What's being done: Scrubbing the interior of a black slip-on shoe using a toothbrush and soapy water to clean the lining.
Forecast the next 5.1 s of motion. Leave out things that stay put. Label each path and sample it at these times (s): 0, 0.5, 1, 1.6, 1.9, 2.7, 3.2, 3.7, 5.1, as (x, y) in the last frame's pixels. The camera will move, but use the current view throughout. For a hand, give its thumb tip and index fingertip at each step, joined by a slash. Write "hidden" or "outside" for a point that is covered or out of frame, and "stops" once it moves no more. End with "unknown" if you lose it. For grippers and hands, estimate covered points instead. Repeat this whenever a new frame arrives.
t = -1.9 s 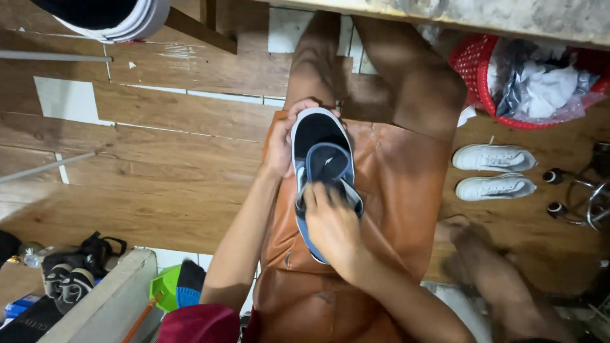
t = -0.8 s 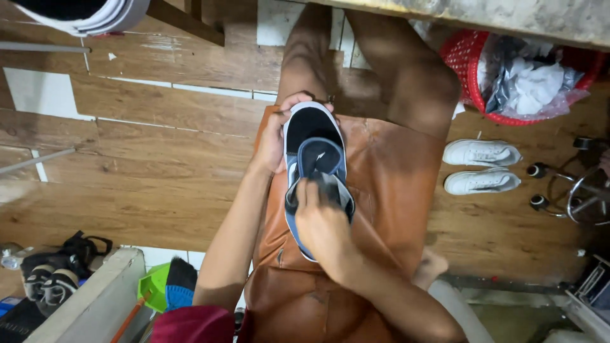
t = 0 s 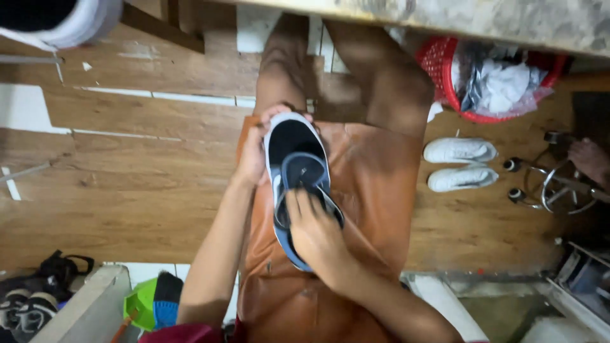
black and blue sneaker: (300, 189) (300, 184) (297, 186) (299, 180) (294, 179) (291, 173) (294, 181) stops
left hand: (270, 121)/(288, 103) (269, 125)/(288, 109) (263, 128)/(282, 111) (267, 114)/(285, 96) (261, 115)/(281, 99) (255, 111)/(275, 94) (260, 114)/(279, 98) (265, 118)/(283, 101) (268, 122)/(286, 105)
right hand: (296, 208)/(290, 190) (304, 227)/(295, 195) (302, 228)/(295, 193) (304, 218)/(297, 187) (302, 234)/(288, 198) (285, 199)/(273, 177) (289, 214)/(289, 203) (294, 199)/(296, 191) (312, 240)/(313, 220)

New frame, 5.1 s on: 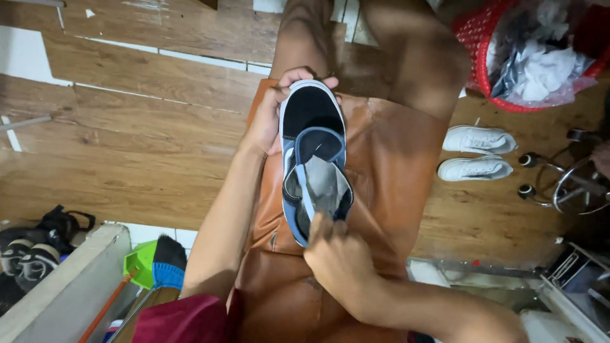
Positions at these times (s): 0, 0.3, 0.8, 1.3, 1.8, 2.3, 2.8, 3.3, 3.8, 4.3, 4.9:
black and blue sneaker: (315, 164) (313, 164) (315, 164) (315, 173) (311, 166) (300, 167) (296, 167) (303, 166) (309, 174) (282, 168) (321, 151)
pale blue toothbrush: (305, 191) (306, 194) (304, 173) (305, 180) (302, 186) (296, 183) (291, 179) (315, 229) (435, 190) (412, 169) (425, 167)
left hand: (289, 98)/(310, 81) (286, 93)/(309, 78) (288, 88)/(310, 74) (292, 91)/(314, 74) (287, 86)/(308, 69) (277, 77)/(301, 65) (278, 75)/(297, 64) (278, 86)/(299, 70) (238, 70)/(310, 59) (255, 89)/(304, 88) (276, 85)/(294, 90)
right hand: (322, 229)/(326, 208) (329, 232)/(327, 207) (319, 193)/(320, 173) (324, 211)/(324, 190) (314, 223)/(315, 221) (300, 180)/(300, 187) (309, 210)/(308, 218) (344, 254)/(335, 246) (410, 217)/(402, 204) (397, 191)/(386, 186) (409, 188)/(403, 182)

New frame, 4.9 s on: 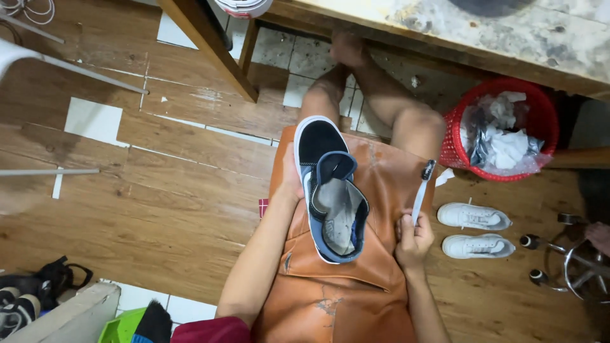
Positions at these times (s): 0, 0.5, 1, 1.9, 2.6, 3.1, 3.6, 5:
black and blue sneaker: (329, 190) (325, 190) (324, 189) (325, 193) (330, 190) (324, 198) (318, 187) (295, 181)
pale blue toothbrush: (420, 195) (402, 194) (405, 194) (398, 200) outside outside (327, 191) (313, 192)
left hand: (290, 136)/(305, 140) (295, 140)/(312, 146) (295, 140)/(309, 146) (296, 142)/(307, 148) (287, 133)/(314, 134) (286, 136)/(322, 129) (288, 124)/(320, 124) (274, 128)/(287, 126)
right hand: (409, 215)/(404, 211) (394, 214)/(389, 210) (395, 214)/(390, 210) (394, 223)/(390, 216) outside outside (343, 232)/(337, 207) (310, 223)/(320, 199)

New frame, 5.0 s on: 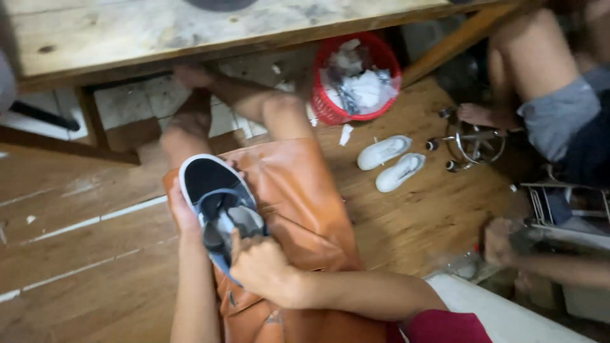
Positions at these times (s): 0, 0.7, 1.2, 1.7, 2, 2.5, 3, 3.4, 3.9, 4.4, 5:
black and blue sneaker: (223, 217) (212, 222) (216, 206) (217, 206) (217, 213) (223, 220) (230, 220) (239, 220) (236, 222) (240, 218) (239, 217)
pale blue toothbrush: (228, 223) (235, 229) (238, 203) (237, 206) (238, 210) (228, 227) (221, 218) (221, 218) (231, 239) (223, 218) (231, 226)
left hand: (175, 182)/(187, 173) (168, 179)/(185, 172) (172, 170)/(190, 161) (174, 168)/(190, 161) (174, 171)/(189, 164) (176, 179)/(185, 169) (182, 170)/(206, 166) (186, 168)/(209, 165) (184, 173)/(208, 169) (187, 175)/(204, 168) (191, 179)/(206, 166)
right hand: (239, 251)/(237, 226) (254, 265)/(252, 248) (239, 224)/(236, 200) (244, 235)/(247, 231) (241, 236)/(235, 223) (249, 257)/(232, 240) (231, 234)/(218, 226) (236, 232)/(221, 224) (256, 274)/(245, 257) (236, 238)/(226, 222) (253, 259)/(236, 243)

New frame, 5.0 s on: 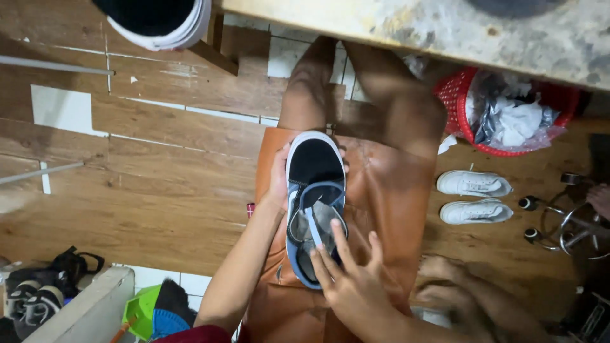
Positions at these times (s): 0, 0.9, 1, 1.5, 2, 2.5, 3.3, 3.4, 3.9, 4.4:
black and blue sneaker: (315, 210) (321, 202) (322, 202) (323, 203) (328, 204) (329, 207) (330, 202) (327, 202) (326, 202) (311, 218)
pale blue toothbrush: (314, 229) (320, 203) (322, 221) (325, 221) (329, 221) (335, 212) hidden hidden hidden hidden
left hand: (287, 147)/(307, 139) (294, 141)/(311, 136) (294, 141)/(312, 134) (297, 140)/(316, 135) (299, 141)/(326, 138) (301, 146)/(322, 146) (299, 137)/(323, 141) (299, 136)/(325, 141) (299, 134)/(322, 139) (311, 229)/(309, 196)
right hand: (322, 276)/(313, 252) (323, 244)/(316, 218) (330, 270)/(320, 246) (329, 233)/(323, 206) (334, 269)/(325, 239) (334, 245)/(326, 219) (336, 234)/(327, 213) (340, 247)/(329, 220) (335, 250)/(326, 225) (323, 240)/(313, 213)

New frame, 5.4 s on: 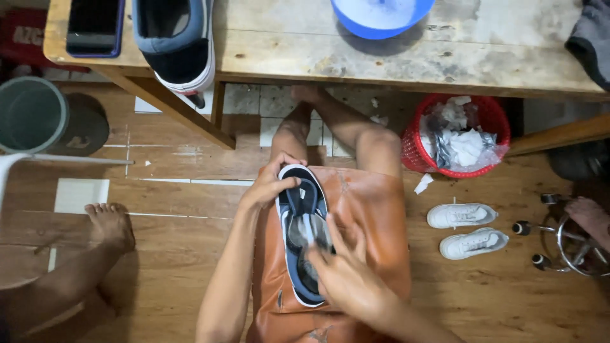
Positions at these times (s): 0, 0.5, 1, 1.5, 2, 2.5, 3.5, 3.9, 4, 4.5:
right hand: (322, 275)/(314, 258) (323, 256)/(316, 241) (323, 271)/(314, 252) (326, 256)/(313, 236) (326, 266)/(316, 255) (325, 259)/(310, 243) (323, 265)/(314, 262) (309, 244)/(307, 236) (300, 233)/(299, 223) (316, 251)/(311, 242)

